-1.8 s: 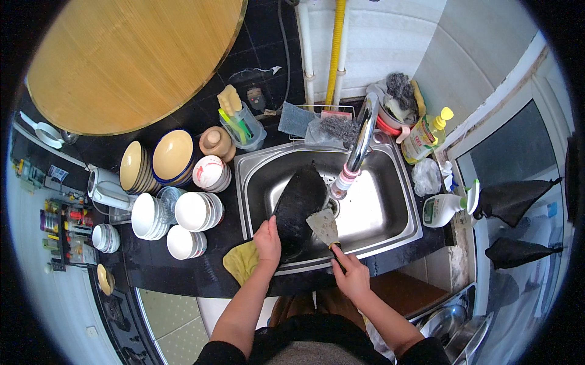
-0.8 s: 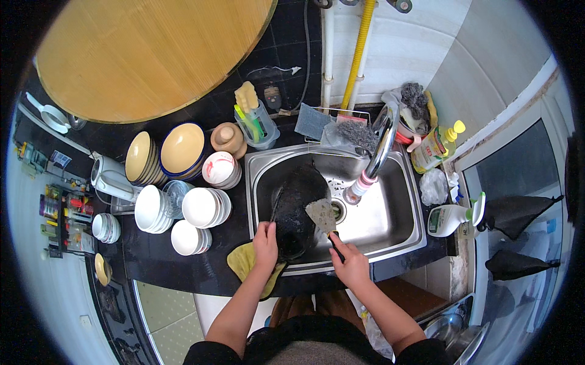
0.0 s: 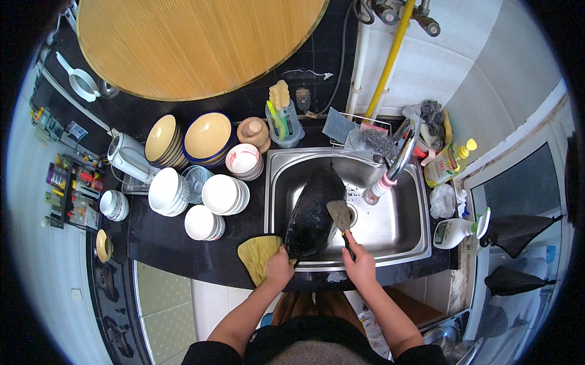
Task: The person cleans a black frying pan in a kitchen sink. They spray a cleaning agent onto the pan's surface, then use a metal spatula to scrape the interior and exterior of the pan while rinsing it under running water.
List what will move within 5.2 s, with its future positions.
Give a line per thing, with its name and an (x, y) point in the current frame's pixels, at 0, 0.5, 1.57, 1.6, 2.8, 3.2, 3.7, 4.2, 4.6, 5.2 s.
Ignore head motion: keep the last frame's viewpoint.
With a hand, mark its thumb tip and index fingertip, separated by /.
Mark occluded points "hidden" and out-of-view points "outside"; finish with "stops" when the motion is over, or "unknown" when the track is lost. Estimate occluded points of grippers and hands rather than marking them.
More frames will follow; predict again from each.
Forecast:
black frying pan: (314, 213) (324, 217) (302, 211) stops
metal spatula with black and yellow handle: (341, 220) (354, 219) (328, 230) (327, 230) (308, 210) (310, 210) (312, 208) (323, 221) (325, 209) (319, 205)
left hand: (289, 262)/(283, 254) (293, 257)/(291, 245) (283, 254)/(276, 239) (283, 253)/(275, 239) (284, 256)/(273, 231) (284, 256)/(273, 232) (284, 255)/(272, 230) (282, 254)/(263, 237) (281, 255)/(265, 250) (280, 258)/(269, 237)
right hand: (344, 250)/(348, 231) (354, 249)/(359, 230) (337, 257)/(337, 240) (336, 256)/(337, 240) (318, 233)/(317, 219) (317, 231)/(318, 219) (323, 228)/(323, 217) (331, 243)/(339, 227) (332, 234)/(340, 213) (324, 223)/(327, 211)

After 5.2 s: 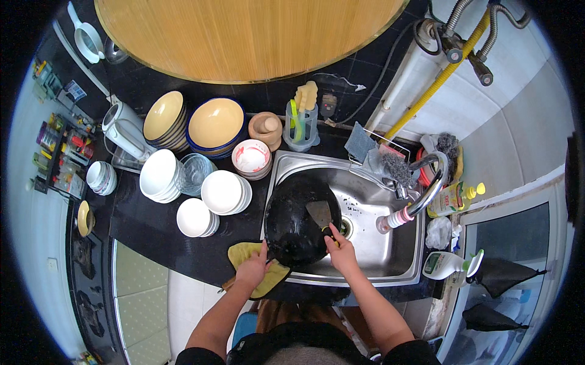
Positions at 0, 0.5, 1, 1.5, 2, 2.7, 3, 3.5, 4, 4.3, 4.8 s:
metal spatula with black and yellow handle: (322, 217) (324, 207) (324, 211) (322, 200) (324, 210) (328, 195) (325, 215) (327, 207) (323, 214) (322, 215) (321, 210)
right hand: (325, 237)/(329, 224) (329, 224)/(332, 216) (330, 226)/(332, 217) (328, 213)/(330, 206) (330, 223)/(333, 217) (337, 216)/(341, 200) (331, 237)/(332, 222) (331, 229)/(331, 215) (324, 237)/(327, 223) (324, 240)/(326, 226) (323, 235)/(325, 222)

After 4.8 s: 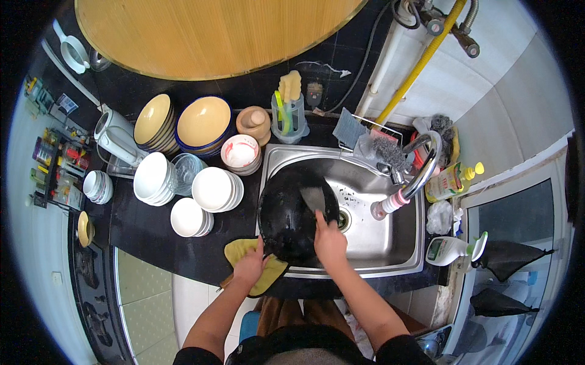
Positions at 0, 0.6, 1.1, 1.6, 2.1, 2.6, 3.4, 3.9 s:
right hand: (319, 228)/(320, 213) (322, 238)/(320, 222) (315, 215)/(316, 203) (321, 227)/(329, 210) (321, 228)/(325, 213) (316, 215)/(318, 202) (321, 224)/(323, 211) (319, 220)/(321, 207)

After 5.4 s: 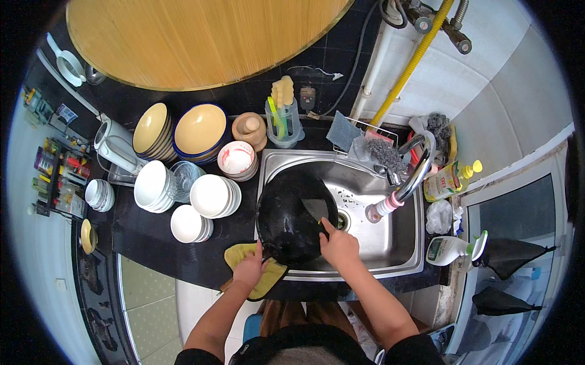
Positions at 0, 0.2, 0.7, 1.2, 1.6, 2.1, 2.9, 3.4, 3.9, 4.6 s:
metal spatula with black and yellow handle: (317, 212) (315, 206) (318, 216) (311, 211) (312, 203) (311, 198) (306, 209) (309, 194) (314, 198) (314, 198)
right hand: (322, 236)/(324, 219) (318, 231)/(321, 216) (323, 243)/(325, 227) (316, 239)/(317, 222) (318, 227)/(321, 208) (321, 218)/(320, 203) (318, 229)/(317, 213) (322, 213)/(332, 195) (314, 216)/(320, 203) (317, 217)/(323, 202)

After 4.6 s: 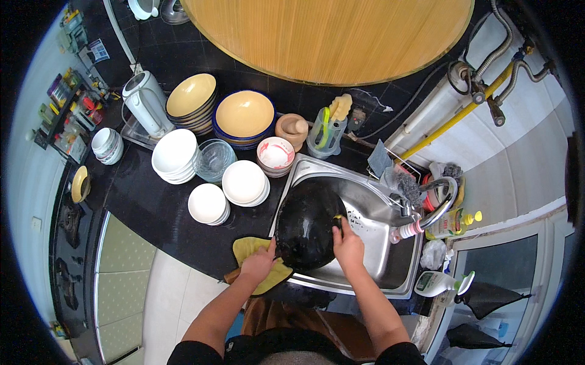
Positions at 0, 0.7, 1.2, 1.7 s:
right hand: (336, 228)/(344, 216) (338, 228)/(345, 220) (335, 231)/(343, 222) (334, 239)/(339, 232)

